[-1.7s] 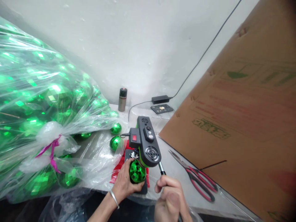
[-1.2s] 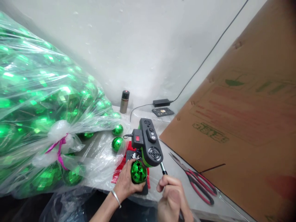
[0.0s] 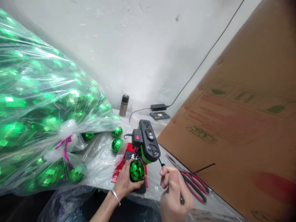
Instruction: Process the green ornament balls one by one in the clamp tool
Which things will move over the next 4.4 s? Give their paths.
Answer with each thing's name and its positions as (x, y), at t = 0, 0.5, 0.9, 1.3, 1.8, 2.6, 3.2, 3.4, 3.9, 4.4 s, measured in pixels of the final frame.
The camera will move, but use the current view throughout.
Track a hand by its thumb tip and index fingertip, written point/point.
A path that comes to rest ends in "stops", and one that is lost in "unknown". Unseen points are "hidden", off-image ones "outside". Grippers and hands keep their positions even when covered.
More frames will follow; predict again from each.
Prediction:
green faceted ornament ball: (117, 146) (117, 146) (115, 143) (129, 175) (135, 172) (130, 168) (136, 170) stops
left hand: (139, 181)/(134, 160) (116, 158)/(114, 148) (119, 146)/(112, 137) (131, 181)/(125, 163) (137, 180)/(133, 160) (133, 173)/(127, 159) (140, 176)/(133, 158) (140, 177)/(132, 159) stops
right hand: (170, 173)/(160, 186) (169, 175)/(160, 189) (168, 176)/(160, 190) (172, 166)/(166, 184) (172, 170)/(164, 186) (171, 170)/(164, 186) (171, 171)/(163, 186) (170, 171)/(163, 186) (171, 170)/(163, 184) (174, 166)/(164, 182)

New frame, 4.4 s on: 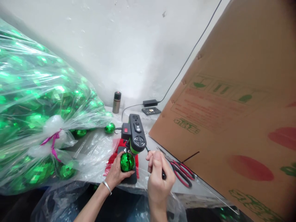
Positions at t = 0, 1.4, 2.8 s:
press lever with black grip: (156, 163) (155, 165) (152, 171)
right hand: (156, 152)/(148, 167) (155, 153)/(147, 167) (153, 167)/(143, 177)

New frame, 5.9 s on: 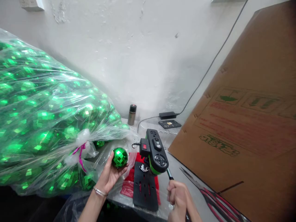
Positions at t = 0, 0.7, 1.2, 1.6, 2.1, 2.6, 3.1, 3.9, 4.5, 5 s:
green faceted ornament ball: (120, 158) (130, 184) (142, 183) (147, 184) (149, 187) (138, 175) (143, 180) (147, 184) stops
press lever with black grip: (179, 196) (178, 197) (181, 195) (183, 191) (183, 192) (182, 192) (182, 192) (180, 197) (178, 199) (178, 199)
left hand: (115, 150)/(122, 155) (136, 189)/(125, 172) (145, 192)/(138, 169) (149, 198)/(144, 171) (152, 197)/(147, 173) (136, 176)/(133, 165) (145, 187)/(137, 168) (151, 196)/(143, 173) stops
right hand: (178, 186)/(169, 202) (177, 185)/(168, 198) (180, 184)/(170, 201) (182, 176)/(172, 192) (181, 178)/(173, 196) (181, 180)/(174, 199) (180, 180)/(172, 197) (177, 189)/(170, 202) (179, 192)/(168, 206) (180, 191)/(169, 207)

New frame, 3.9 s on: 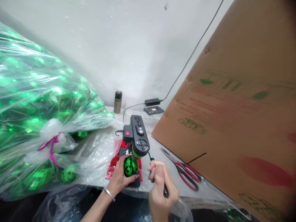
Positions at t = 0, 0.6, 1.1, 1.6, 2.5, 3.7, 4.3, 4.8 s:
green faceted ornament ball: hidden hidden hidden hidden hidden hidden (101, 142) (117, 158)
press lever with black grip: (158, 175) (157, 176) (157, 176) (156, 176) (152, 181) hidden hidden (157, 175)
left hand: (135, 175)/(129, 157) (135, 175)/(129, 157) (135, 175)/(130, 157) (134, 175)/(129, 157) (134, 173)/(129, 156) (95, 127)/(96, 123) (101, 137)/(100, 137) (116, 158)/(111, 150)
right hand: (156, 168)/(149, 181) (158, 171)/(148, 184) (158, 170)/(148, 185) (157, 172)/(147, 184) (151, 177)/(143, 188) unknown

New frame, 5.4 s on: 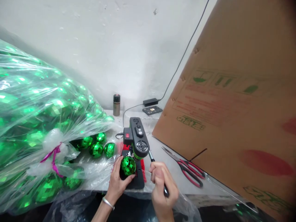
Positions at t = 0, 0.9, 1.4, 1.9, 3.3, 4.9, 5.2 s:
green faceted ornament ball: (128, 166) (129, 166) (134, 168) (135, 169) (135, 169) hidden hidden
green faceted ornament ball: (97, 150) (97, 150) (97, 150) (97, 150) (97, 150) (102, 151) (112, 166)
left hand: (131, 172)/(123, 157) (132, 172)/(125, 156) (138, 177)/(130, 158) (138, 176)/(131, 159) (138, 175)/(131, 159) (104, 158)/(104, 144) (110, 164)/(113, 157)
right hand: (157, 169)/(152, 181) (158, 166)/(152, 178) (157, 169)/(152, 180) (158, 173)/(151, 185) (157, 175)/(150, 184) (157, 168)/(152, 183) (159, 161)/(153, 176)

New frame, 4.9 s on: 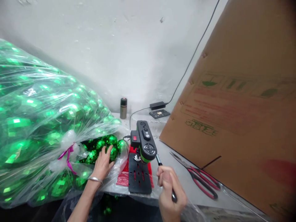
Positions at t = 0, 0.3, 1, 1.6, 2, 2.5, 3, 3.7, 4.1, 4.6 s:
green faceted ornament ball: (111, 153) (121, 168) (138, 171) (134, 167) (137, 169) (141, 172) stops
left hand: (111, 160)/(111, 146) (118, 167)/(120, 160) (140, 176)/(131, 162) (129, 166)/(126, 160) (136, 172)/(129, 161) (143, 178)/(134, 162) stops
right hand: (165, 173)/(160, 188) (167, 166)/(161, 181) (166, 166)/(159, 180) (167, 164)/(164, 182) (167, 163)/(165, 183) (166, 166)/(162, 183) (166, 177)/(160, 191) (167, 178)/(159, 191) stops

